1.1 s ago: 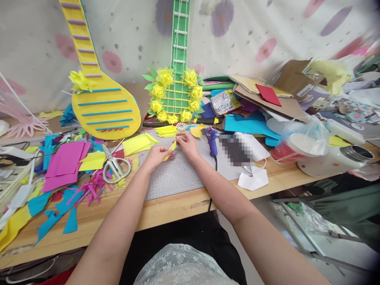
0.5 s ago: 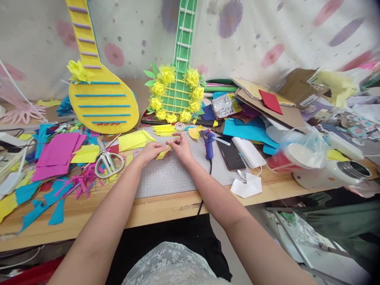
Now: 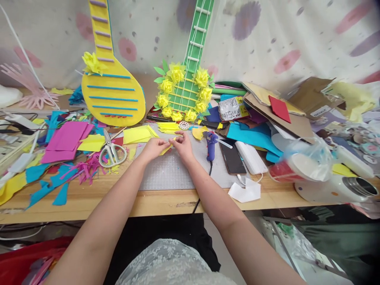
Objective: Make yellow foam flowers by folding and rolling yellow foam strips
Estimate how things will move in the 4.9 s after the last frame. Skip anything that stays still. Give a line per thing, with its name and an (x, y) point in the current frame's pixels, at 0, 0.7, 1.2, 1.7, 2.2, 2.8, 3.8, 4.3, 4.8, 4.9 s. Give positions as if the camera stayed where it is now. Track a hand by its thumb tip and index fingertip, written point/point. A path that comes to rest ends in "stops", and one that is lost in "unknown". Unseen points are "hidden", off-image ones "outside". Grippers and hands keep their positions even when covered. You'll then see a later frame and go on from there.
left hand: (174, 144)/(171, 149) (169, 146)/(161, 152) (167, 140)/(158, 150) (173, 148)/(170, 147) (172, 145)/(169, 145) (169, 144)/(169, 143) (167, 145)/(166, 139) (167, 145)/(165, 136) (167, 142)/(163, 133) (167, 141)/(162, 133)
right hand: (169, 138)/(176, 134) (173, 137)/(182, 134) (175, 136)/(182, 134) (177, 135)/(185, 133) (173, 136)/(181, 132) (176, 136)/(185, 133) (175, 137)/(181, 134) stops

